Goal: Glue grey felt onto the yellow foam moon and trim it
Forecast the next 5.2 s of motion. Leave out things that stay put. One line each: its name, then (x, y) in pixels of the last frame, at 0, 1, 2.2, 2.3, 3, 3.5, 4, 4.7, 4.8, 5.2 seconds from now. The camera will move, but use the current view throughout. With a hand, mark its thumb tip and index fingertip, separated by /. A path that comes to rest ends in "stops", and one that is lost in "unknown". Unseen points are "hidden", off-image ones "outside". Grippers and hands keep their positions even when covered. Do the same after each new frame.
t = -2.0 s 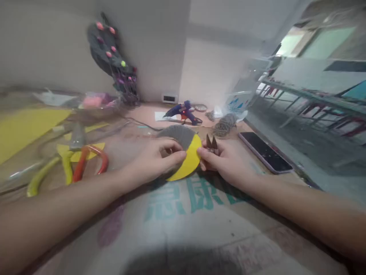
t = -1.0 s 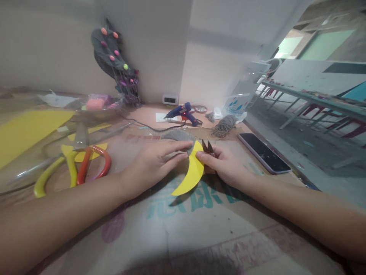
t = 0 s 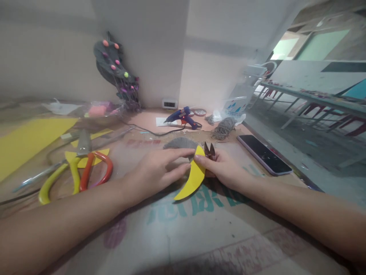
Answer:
yellow crescent moon partly wrapped in grey yarn: (196, 159) (196, 160) (195, 158) (194, 161) (177, 164) (177, 165) (177, 166) (177, 165) (177, 164) (183, 160)
small thread snips: (210, 152) (209, 153) (207, 152) (205, 153) (194, 158) (194, 160) (191, 164) (191, 164) (192, 164) (209, 146)
left hand: (186, 164)/(194, 151) (185, 164)/(193, 153) (187, 156)/(189, 144) (188, 160)/(190, 142) (179, 144)/(182, 144) (178, 144)/(180, 146) (180, 147)/(180, 149) (179, 145)/(180, 150) (179, 145)/(180, 150) (176, 143)/(181, 145)
right hand: (193, 158)/(195, 163) (192, 159)/(197, 168) (192, 157)/(200, 172) (190, 159)/(199, 173) (195, 164)/(190, 159) (194, 165)/(190, 161) (193, 169)/(187, 162) (193, 169)/(187, 162) (194, 169)/(187, 163) (195, 154)/(198, 154)

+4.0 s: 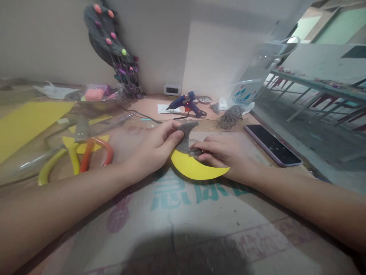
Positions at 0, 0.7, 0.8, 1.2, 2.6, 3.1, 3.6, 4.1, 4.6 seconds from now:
yellow crescent moon partly wrapped in grey yarn: (181, 154) (181, 153) (181, 152) (188, 148) (194, 142) (195, 143) (197, 139) (190, 139) (188, 139)
small thread snips: (196, 152) (196, 152) (196, 153) (216, 134) hidden hidden hidden hidden hidden
left hand: (184, 133)/(185, 137) (184, 132)/(184, 137) (184, 131)/(184, 137) (180, 130)/(185, 131) (191, 138)/(185, 152) (192, 139)/(181, 153) (187, 131)/(185, 146) (189, 136)/(183, 145) (191, 132)/(178, 147)
right hand: (198, 157)/(191, 150) (198, 158)/(191, 151) (198, 158)/(191, 152) (200, 142)/(203, 142) (208, 132)/(204, 126) (202, 142)/(203, 143) (212, 152)/(209, 154) (203, 145)/(207, 152) (234, 106)/(226, 91)

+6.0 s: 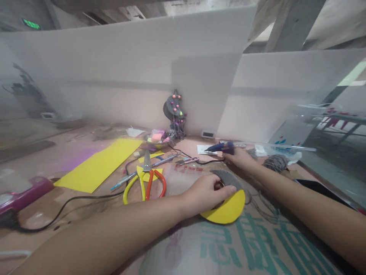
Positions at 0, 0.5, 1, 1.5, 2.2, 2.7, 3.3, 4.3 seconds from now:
yellow crescent moon partly wrapped in grey yarn: (237, 194) (237, 195) (237, 195) (226, 183) (224, 180) stops
blue hot glue gun: hidden (234, 147) (252, 155) (284, 171) (273, 187) (272, 188) (272, 188) (274, 190)
small white paper card: (206, 150) (215, 154) (210, 153) (206, 152) stops
left hand: (238, 188)/(225, 196) (238, 189)/(226, 196) (237, 189)/(224, 195) (225, 177)/(220, 185) (219, 176)/(214, 185) (220, 176)/(215, 187) (220, 176)/(217, 184) (221, 177)/(218, 185)

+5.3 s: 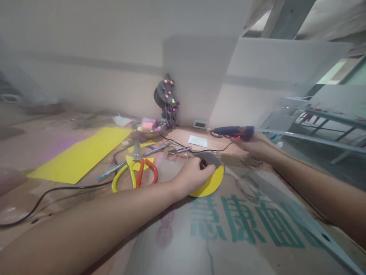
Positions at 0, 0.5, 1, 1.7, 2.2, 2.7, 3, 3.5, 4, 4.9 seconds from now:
yellow crescent moon partly wrapped in grey yarn: (217, 169) (218, 168) (218, 167) (216, 166) (219, 172) (218, 175) (219, 176) (222, 179) (221, 178) (219, 174)
blue hot glue gun: (222, 145) (212, 137) (212, 137) (215, 138) stops
left hand: (214, 166)/(214, 170) (215, 165)/(215, 167) (215, 165)/(214, 166) (214, 163)/(214, 167) (216, 170)/(214, 173) (217, 172)/(216, 175) (218, 173)/(215, 176) (221, 177)/(216, 182) (221, 176)/(216, 181) (219, 171)/(214, 175)

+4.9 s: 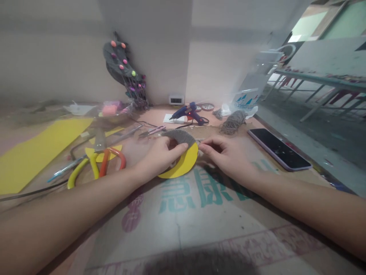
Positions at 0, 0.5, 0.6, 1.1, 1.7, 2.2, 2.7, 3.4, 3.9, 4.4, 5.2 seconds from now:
right hand: (199, 146)/(199, 151) (198, 146)/(199, 153) (198, 146)/(199, 154) (213, 131)/(216, 143) (199, 145)/(196, 143) (199, 144)/(203, 155) (218, 127)/(214, 131) (206, 139)/(205, 141) (204, 141)/(200, 131) (198, 146)/(197, 148) (194, 152)/(200, 153)

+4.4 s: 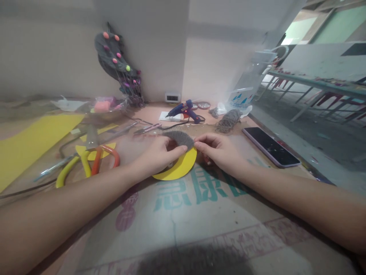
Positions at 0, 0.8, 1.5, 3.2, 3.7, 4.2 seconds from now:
yellow crescent moon partly wrapped in grey yarn: (189, 150) (188, 142) (188, 143) (110, 38) (139, 68) (156, 86)
ball of grey yarn: (229, 121) (229, 121) (229, 121) (229, 124) (222, 107) (222, 107)
left hand: (188, 148)/(187, 151) (187, 137)/(182, 143) (181, 133)/(181, 144) (94, 39)/(83, 65) (123, 66)/(124, 71) (142, 85)/(138, 91)
right hand: (194, 143)/(192, 145) (190, 150)/(195, 151) (197, 154)/(198, 154) (230, 120)/(230, 121) (292, 61)/(289, 62) unknown

